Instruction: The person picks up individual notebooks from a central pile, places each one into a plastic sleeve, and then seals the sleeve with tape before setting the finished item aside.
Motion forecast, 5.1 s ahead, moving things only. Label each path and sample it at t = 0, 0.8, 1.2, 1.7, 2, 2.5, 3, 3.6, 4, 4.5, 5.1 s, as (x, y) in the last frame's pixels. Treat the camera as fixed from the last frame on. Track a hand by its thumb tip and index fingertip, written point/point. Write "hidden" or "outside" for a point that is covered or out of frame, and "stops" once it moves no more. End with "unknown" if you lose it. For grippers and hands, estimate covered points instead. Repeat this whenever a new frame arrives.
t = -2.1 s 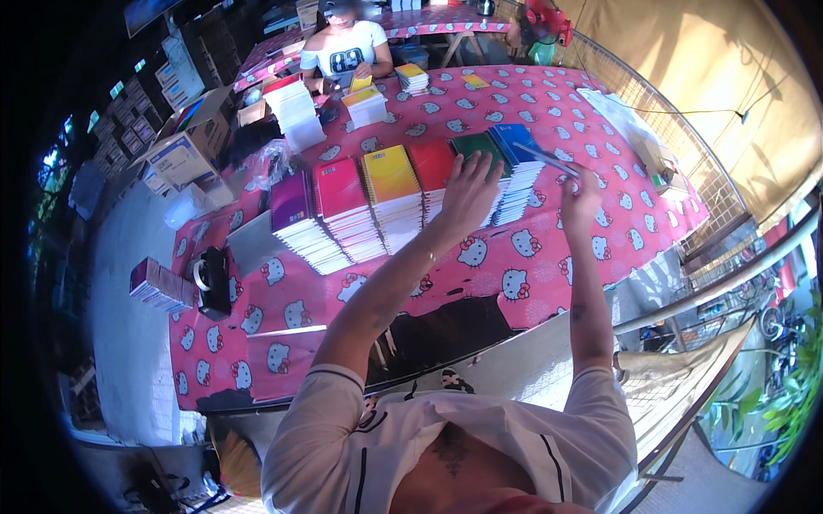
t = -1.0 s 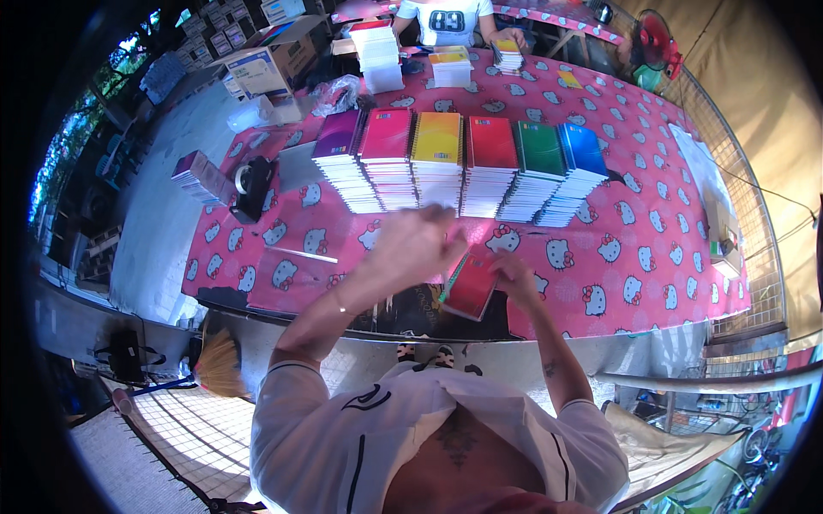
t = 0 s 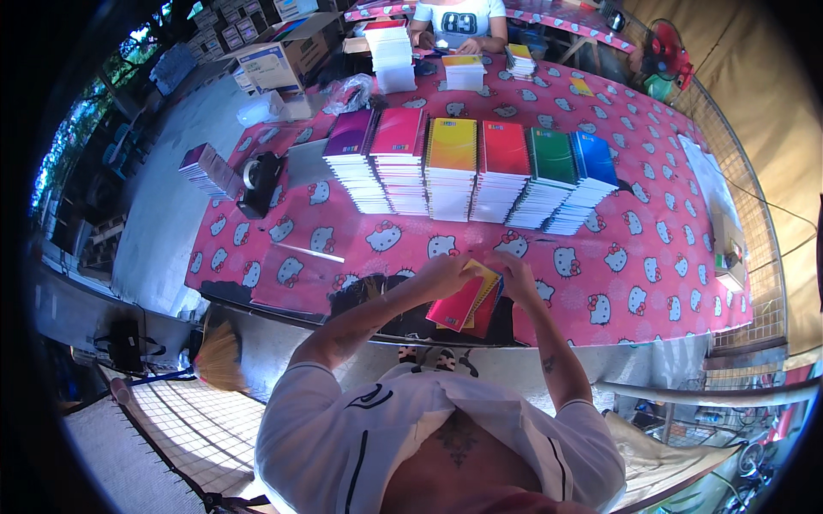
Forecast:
purple spiral notebook: (350, 132) (350, 132) (359, 126) (358, 131) (357, 134) (346, 142) (353, 146) (454, 289) hidden hidden hidden
blue spiral notebook: (595, 158) (595, 158) (595, 158) (595, 158) (595, 158) (595, 158) (524, 232) (483, 280) hidden hidden hidden
bundle of spiral notebooks: hidden hidden hidden hidden hidden hidden hidden (463, 292) (436, 298) (427, 287) (434, 292)
left hand: (471, 263)/(463, 255) (427, 280)/(433, 256) (364, 165)/(370, 132) (352, 161)/(357, 140) (353, 163)/(354, 146) (318, 145)/(315, 135) (342, 178)/(341, 166) (449, 296)/(444, 272) (425, 320)/(422, 271) (432, 306)/(425, 264) (430, 316)/(437, 273)
right hand: (500, 270)/(490, 260) (510, 280)/(515, 268) (538, 223)/(544, 204) (597, 197)/(603, 172) (529, 187)/(527, 166) (543, 187)/(551, 154) (507, 273)/(506, 260) (465, 288)/(479, 278) (435, 324)/(461, 281) (414, 302)/(452, 270) (418, 304)/(444, 277)

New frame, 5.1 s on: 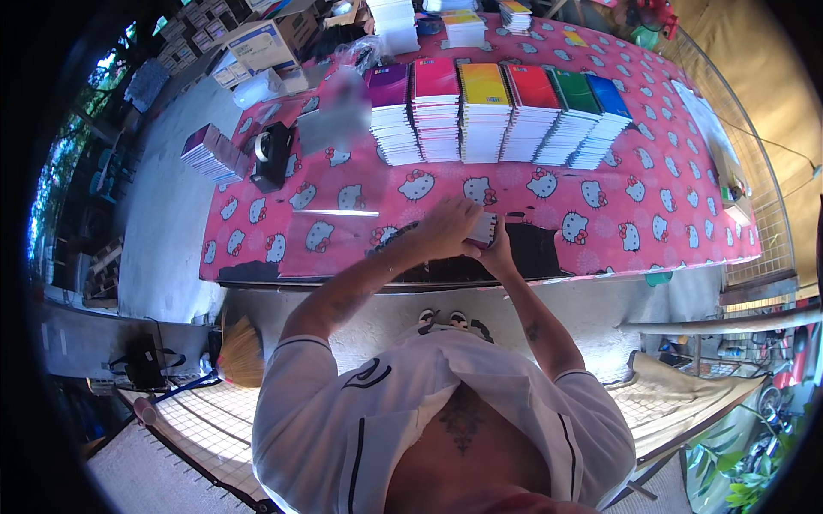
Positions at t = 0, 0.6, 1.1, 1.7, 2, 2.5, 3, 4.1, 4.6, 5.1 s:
bundle of spiral notebooks: (481, 230) (392, 228) (334, 208) stops
clear plastic wrapping sheet: (329, 240) (329, 240) (329, 240) (329, 240) (338, 227) (333, 221) (335, 223) (339, 216) (334, 206) (347, 199)
left hand: (477, 256)/(479, 212) (360, 251)/(361, 230) (322, 212)/(325, 214) (324, 202)/(323, 212) (316, 258)/(313, 252) (310, 254)/(313, 247) (326, 257)/(328, 248) (303, 214)/(308, 216) (310, 191)/(313, 188) (356, 173)/(356, 168)
right hand: (460, 249)/(481, 219) (424, 223)/(414, 215) (357, 207)/(367, 212) (375, 206)/(381, 208) (367, 261)/(364, 250) (357, 252)/(357, 243) (353, 259)/(357, 249) (398, 232)/(401, 225) (325, 250)/(325, 220) (331, 247)/(326, 220)

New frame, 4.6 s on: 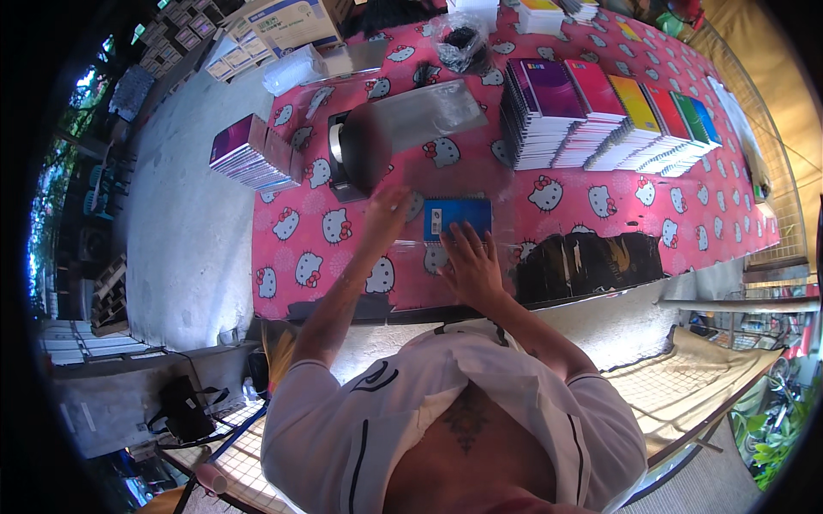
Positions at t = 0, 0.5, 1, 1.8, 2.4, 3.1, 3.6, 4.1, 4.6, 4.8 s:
clear plastic wrapping sheet: (457, 218) (463, 208) (478, 209) (463, 225) (453, 229) (460, 228) (465, 221) (454, 225) (449, 229) (448, 229)
left hand: (412, 199)/(411, 193) (457, 173)/(458, 168) (448, 207)/(455, 199) (460, 217)/(462, 213) (398, 202)/(395, 197) (441, 208)/(433, 187) (461, 222)/(459, 219) (463, 230)/(468, 215) (346, 198)/(344, 185) (340, 170)/(340, 171)
right hand: (444, 271)/(445, 236) (450, 267)/(445, 236) (442, 260)/(439, 228) (493, 199)/(500, 177) (465, 217)/(466, 214) (472, 220)/(471, 213) (451, 264)/(456, 235) (478, 238)/(475, 217) stops

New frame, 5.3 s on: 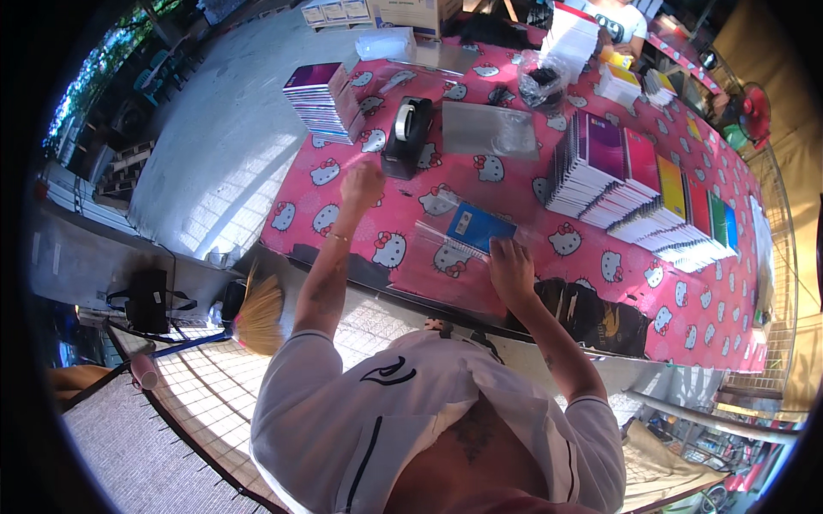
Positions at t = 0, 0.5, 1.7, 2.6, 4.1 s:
bundle of spiral notebooks: (481, 229) (481, 231) (479, 211) (473, 216) (479, 224)
clear plastic wrapping sheet: (476, 227) (476, 229) (479, 202) (472, 206) (477, 215)
left hand: (386, 175)/(380, 178) (482, 234)/(459, 231) (387, 148)/(385, 146) (455, 197)/(467, 189) (467, 216)/(470, 199)
right hand: (488, 258)/(495, 240) (480, 259)/(492, 234) (486, 205)/(486, 195) (457, 216)/(462, 196) (483, 217)/(485, 199)

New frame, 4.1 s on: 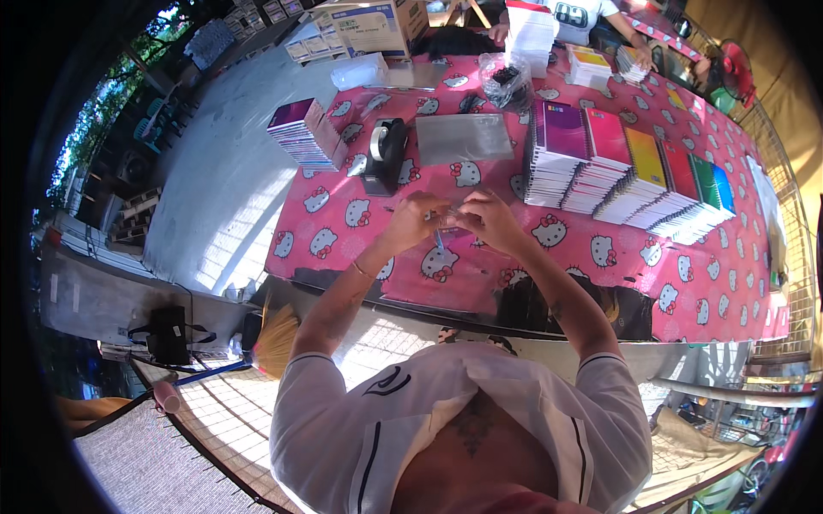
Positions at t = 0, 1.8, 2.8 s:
left hand: (446, 224)/(447, 207) (403, 161)/(385, 152) (450, 206)/(445, 196)
right hand: (461, 222)/(460, 205) (474, 213)/(483, 191) (467, 211)/(473, 194)

